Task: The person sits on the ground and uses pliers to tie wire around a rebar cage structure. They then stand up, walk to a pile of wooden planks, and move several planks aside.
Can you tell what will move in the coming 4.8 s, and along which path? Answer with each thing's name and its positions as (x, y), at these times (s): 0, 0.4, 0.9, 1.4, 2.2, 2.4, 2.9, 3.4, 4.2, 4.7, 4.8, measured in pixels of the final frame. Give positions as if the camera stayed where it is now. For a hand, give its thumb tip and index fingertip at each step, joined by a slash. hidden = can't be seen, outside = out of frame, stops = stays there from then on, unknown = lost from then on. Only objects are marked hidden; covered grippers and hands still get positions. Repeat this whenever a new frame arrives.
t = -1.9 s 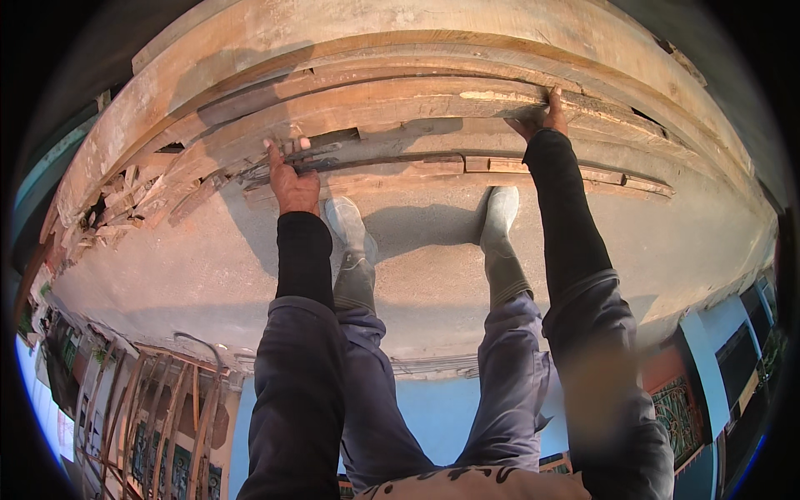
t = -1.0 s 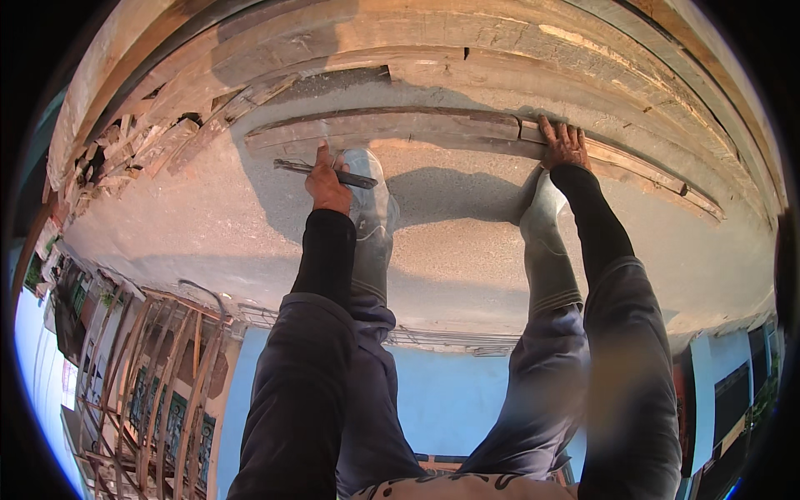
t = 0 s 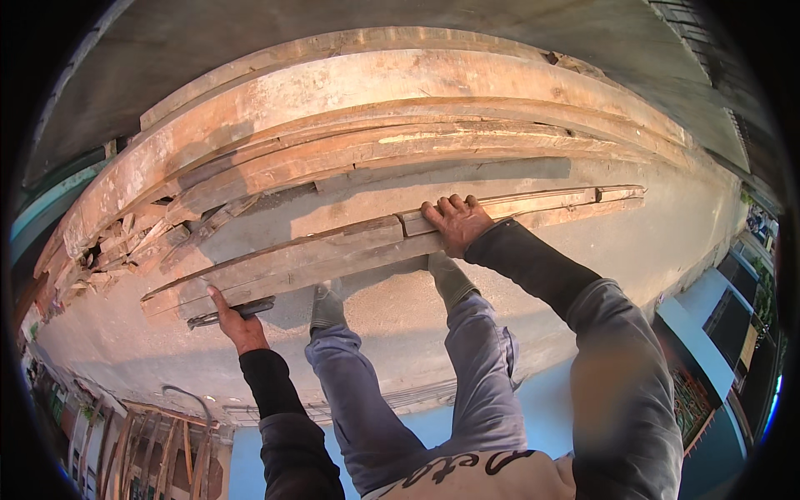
metal pliers: (231, 312) (230, 213) (295, 264) (293, 396) (273, 460) (236, 448) (241, 456) (271, 464) (177, 370) (179, 348) (178, 350)
long notched wooden beam: (394, 234) (398, 121) (377, 48) (214, 65) stops
weathered grey plank: hidden hidden hidden hidden hidden (187, 192) (187, 192) (187, 192) (187, 192) (175, 199) (171, 202)
left hand: (210, 287)/(220, 281) (187, 181)/(202, 180) (297, 229)/(294, 233) (287, 380)/(294, 378) (259, 454)/(265, 451) (229, 444)/(231, 444) (230, 449)/(234, 448) (261, 458)/(265, 458) (172, 362)/(175, 364) (175, 340)/(178, 343) (173, 340)/(176, 343)
right hand: (452, 239)/(429, 207) (518, 138)/(490, 91) (499, 91)/(483, 52) (423, 251)/(413, 221) (267, 287)/(270, 267) (226, 290)/(227, 276) (171, 293)/(173, 273) (165, 319)/(165, 301) (158, 279)/(157, 263) (160, 246)/(146, 226) (161, 244)/(147, 223)

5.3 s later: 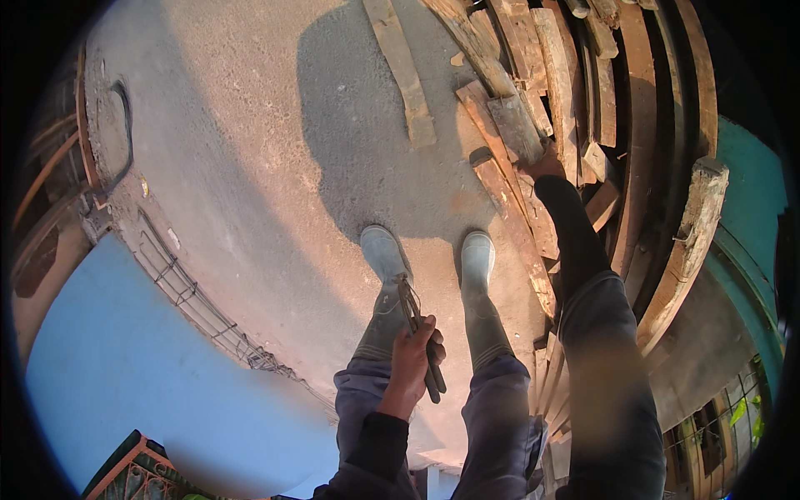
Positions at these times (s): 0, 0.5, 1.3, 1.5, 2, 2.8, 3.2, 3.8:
metal pliers: (421, 335) (421, 329) (427, 319) (431, 325) (425, 328) (415, 324) (409, 323) (408, 333)
weathered grey plank: (488, 70) (457, 48) (733, 110) (740, 167) stops
stained reddish-brown plank: (515, 231) (515, 231) (515, 231) (515, 231) (499, 205) (495, 117) (504, 124) (583, 161)
left hand: (431, 317)/(434, 331) (431, 312)/(432, 321) (439, 305)/(437, 313) (438, 307)/(438, 316) (435, 309)/(437, 320) (425, 305)/(430, 313) (419, 310)/(422, 319) (416, 310)/(419, 315)
right hand: (515, 164)/(542, 140) (518, 193)/(541, 170) (733, 223)/(761, 204) unknown

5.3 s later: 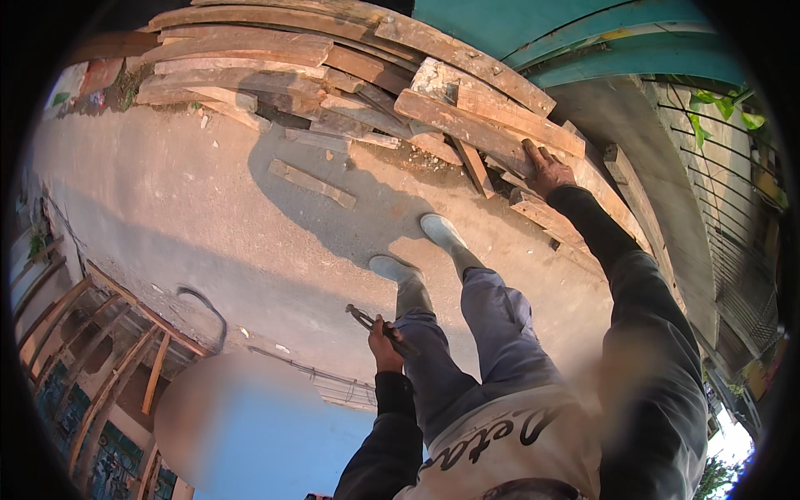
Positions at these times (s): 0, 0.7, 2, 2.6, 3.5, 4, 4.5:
metal pliers: (379, 329) (394, 324) (374, 359) (364, 400) (345, 424) (353, 446) (351, 474)
reddish-brown plank: (472, 132) (499, 158) (499, 158) (499, 158) hidden hidden hidden
short thin wooden slat: (312, 182) (312, 182) (270, 164) (267, 191) hidden hidden hidden
left hand: (377, 317)/(383, 323) (392, 315)/(397, 317) (362, 351)/(369, 353) (349, 396)/(359, 397) (335, 426)/(342, 405) (344, 452)/(350, 434) (365, 473)/(363, 462)
right hand: (528, 180)/(524, 142) (429, 192)/(431, 173) (320, 178)/(341, 147) (392, 287)/(401, 272) (387, 439)/(333, 411) (377, 454)/(339, 431) (355, 475)/(359, 464)

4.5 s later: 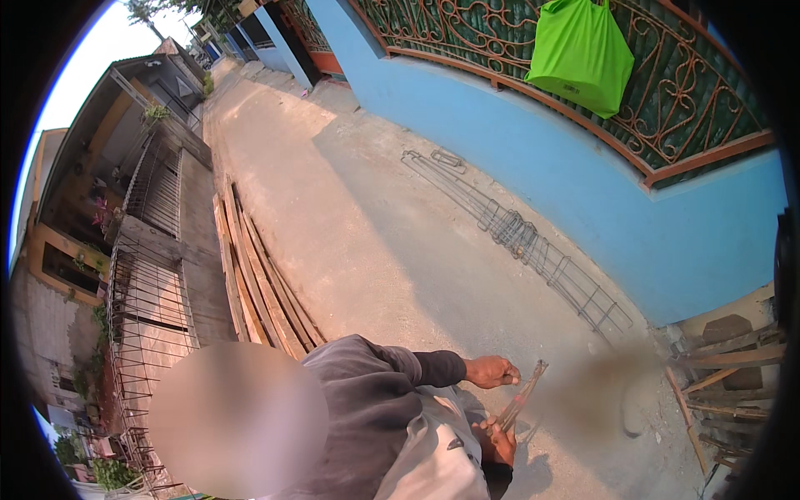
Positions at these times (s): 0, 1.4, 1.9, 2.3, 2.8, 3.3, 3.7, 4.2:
metal pliers: (519, 400) (562, 357) (545, 353) (540, 317) (469, 290) (485, 278) (544, 254) (565, 267)
short piece of tie wire: hidden (573, 315) (565, 322) (574, 291) (576, 306) (577, 316) (577, 322) (579, 331)
left hand: (514, 381)/(513, 381) (560, 343)/(569, 347) (549, 339)/(557, 346) (555, 309)/(555, 321) (479, 308)/(464, 304) (494, 289)/(480, 288) (547, 258)/(550, 255) (566, 268)/(575, 265)
right hand: (501, 423)/(502, 410) (557, 383)/(548, 388) (544, 373)/(538, 368) (568, 301)/(558, 304) (542, 366)/(544, 377) (554, 359)/(548, 372) (569, 319)/(564, 328) (568, 323)/(565, 328)

